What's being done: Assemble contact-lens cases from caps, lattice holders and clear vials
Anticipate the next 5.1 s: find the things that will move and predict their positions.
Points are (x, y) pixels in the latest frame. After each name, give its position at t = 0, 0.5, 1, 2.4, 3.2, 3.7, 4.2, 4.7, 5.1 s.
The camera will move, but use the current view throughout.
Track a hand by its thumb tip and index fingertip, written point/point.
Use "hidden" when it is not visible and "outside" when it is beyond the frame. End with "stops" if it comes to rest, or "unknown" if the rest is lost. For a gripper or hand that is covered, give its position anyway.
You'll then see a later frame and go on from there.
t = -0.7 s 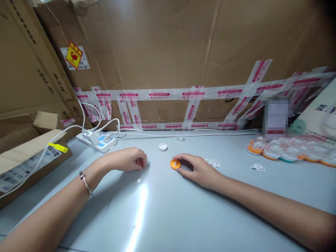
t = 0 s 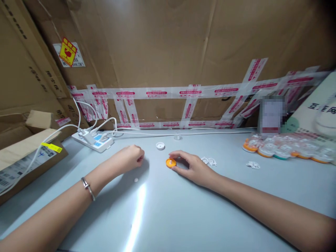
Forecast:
left hand: (137, 160)/(138, 164) (163, 160)/(164, 163) (165, 164)/(166, 167) (149, 170)/(153, 172) (165, 169)/(170, 167) stops
right hand: (174, 167)/(169, 158) (173, 168)/(168, 160) (173, 168)/(168, 160) (178, 164)/(173, 157) (179, 163)/(174, 165) (175, 164)/(170, 166) stops

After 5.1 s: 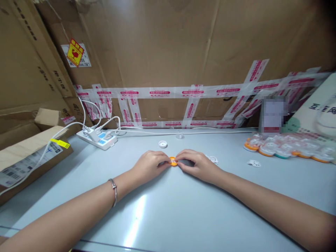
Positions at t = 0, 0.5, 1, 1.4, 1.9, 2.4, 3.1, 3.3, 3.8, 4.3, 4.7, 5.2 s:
orange cap: (173, 162) (173, 160) (175, 159) (177, 159) (175, 165) (172, 170) (177, 173) (179, 179) (180, 185) (181, 184) (180, 181) (180, 181)
small white plug: hidden hidden hidden hidden hidden hidden (178, 170) hidden hidden hidden (180, 178) (180, 178)
small white plug: hidden (176, 160) (177, 158) (179, 158) (177, 163) (177, 169) (176, 177) (179, 181) (181, 187) (182, 185) stops
left hand: (169, 164)/(174, 164) (176, 166)/(177, 157) (174, 157)/(178, 160) (175, 159)/(178, 158) (178, 167)/(179, 162) (172, 170)/(172, 172) (171, 166)/(177, 165) (176, 176)/(183, 179) (180, 177)/(180, 181) (179, 178)/(179, 181) (176, 173)/(177, 179) (176, 174)/(178, 180)
right hand: (180, 163)/(173, 163) (179, 167)/(174, 157) (175, 164)/(172, 158) (179, 160)/(173, 153) (176, 165)/(171, 160) (173, 173)/(166, 165) (180, 176)/(171, 169) (180, 179)/(171, 177) (183, 186)/(180, 191) (184, 185)/(178, 188) (183, 182)/(173, 182) (182, 182)/(172, 182)

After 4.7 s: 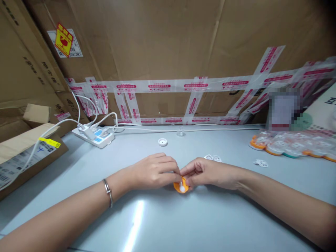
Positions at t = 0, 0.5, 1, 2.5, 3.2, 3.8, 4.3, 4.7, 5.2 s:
orange cap: (181, 185) (181, 185) (182, 184) (181, 154) (181, 153) (181, 155) (182, 156) (181, 157) (181, 161)
white round cap insert: (163, 142) (163, 142) (163, 142) (171, 149) (174, 150) (175, 151) (178, 154) (178, 156) (178, 159)
left hand: (176, 177)/(178, 183) (176, 177)/(179, 184) (175, 178)/(181, 183) (171, 150)/(175, 144) (172, 150)/(176, 147) (175, 152)/(177, 148) (178, 154)/(179, 151) (179, 156)/(178, 154) (179, 161)/(178, 158)
right hand: (185, 188)/(173, 187) (184, 188)/(172, 186) (184, 188)/(171, 183) (183, 156)/(179, 150) (181, 158)/(181, 152) (180, 159)/(181, 155) (179, 161)/(178, 155) (180, 163)/(177, 155) (179, 166)/(177, 155)

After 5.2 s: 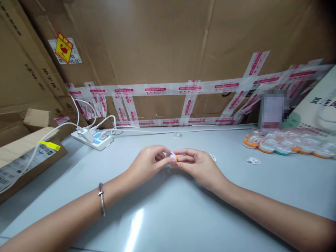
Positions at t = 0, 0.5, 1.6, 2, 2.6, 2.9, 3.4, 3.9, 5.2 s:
orange cap: (176, 160) (175, 161) hidden hidden hidden (167, 169) stops
white round cap insert: (173, 157) (171, 158) (164, 162) (166, 161) (166, 166) stops
white lattice holder frame: (254, 161) (254, 161) hidden hidden (190, 144) (172, 160) (168, 148) (166, 148) (178, 159)
white lattice basket: hidden hidden (204, 158) (204, 158) (204, 158) (204, 158) (204, 158) (199, 152) (180, 158)
left hand: (174, 160)/(173, 157) (173, 162)/(174, 160) (167, 169)/(171, 161) (169, 168)/(172, 158) (172, 161)/(173, 147) (173, 159)/(176, 158) (164, 150)/(165, 150) (163, 150)/(165, 150) (171, 158)/(173, 160)
right hand: (173, 164)/(172, 155) (171, 166)/(171, 157) (193, 148)/(190, 147) unknown

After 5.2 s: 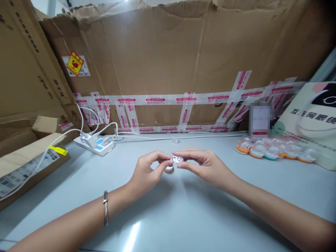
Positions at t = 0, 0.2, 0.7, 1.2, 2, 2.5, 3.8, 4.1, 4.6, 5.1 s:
white lattice holder frame: (176, 160) (176, 161) (174, 160) (173, 160) (173, 153) (169, 154) (173, 158) (174, 159) (173, 160) (171, 157)
white lattice basket: (178, 160) (178, 161) (176, 162) (174, 162) (174, 153) (170, 153) (174, 159) stops
white lattice basket: (207, 163) (207, 163) (207, 163) (207, 163) (207, 163) (206, 163) (176, 155) (174, 157) (174, 158) (172, 156)
left hand: (171, 161)/(173, 163) (171, 161)/(173, 163) (172, 159)/(173, 163) (172, 158)/(171, 162) (165, 154)/(166, 156) (162, 155)/(163, 156) (168, 159)/(168, 160) (169, 160)/(171, 162) (169, 160)/(170, 162) (168, 155)/(166, 156)
right hand: (176, 165)/(170, 158) (176, 165)/(168, 157) (179, 166)/(169, 158) (179, 166)/(171, 164) (188, 142)/(187, 144) (204, 165)/(206, 163) (181, 157)/(179, 153) (176, 162)/(174, 158) (176, 164)/(174, 161) (179, 160)/(170, 159)

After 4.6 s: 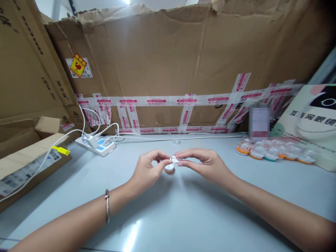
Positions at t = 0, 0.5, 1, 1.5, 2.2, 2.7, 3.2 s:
white lattice holder frame: (175, 160) (173, 157) (166, 149) (166, 148) (166, 148) (166, 149) (169, 147)
white lattice basket: (176, 161) (174, 159) (168, 151) (167, 150) (168, 150) (168, 152) (172, 148)
white lattice basket: (175, 158) (174, 156) (168, 148) (167, 147) (167, 146) (167, 148) (172, 145)
left hand: (171, 160)/(171, 162) (170, 155)/(168, 157) (164, 149)/(162, 150) (162, 150)/(161, 151) (163, 151)/(162, 151) (163, 150)/(161, 152) (166, 151)/(164, 150)
right hand: (178, 164)/(175, 161) (181, 160)/(172, 159) (175, 152)/(165, 151) (176, 153)/(166, 152) (173, 151)/(169, 150) (175, 156)/(168, 155) (175, 150)/(169, 148)

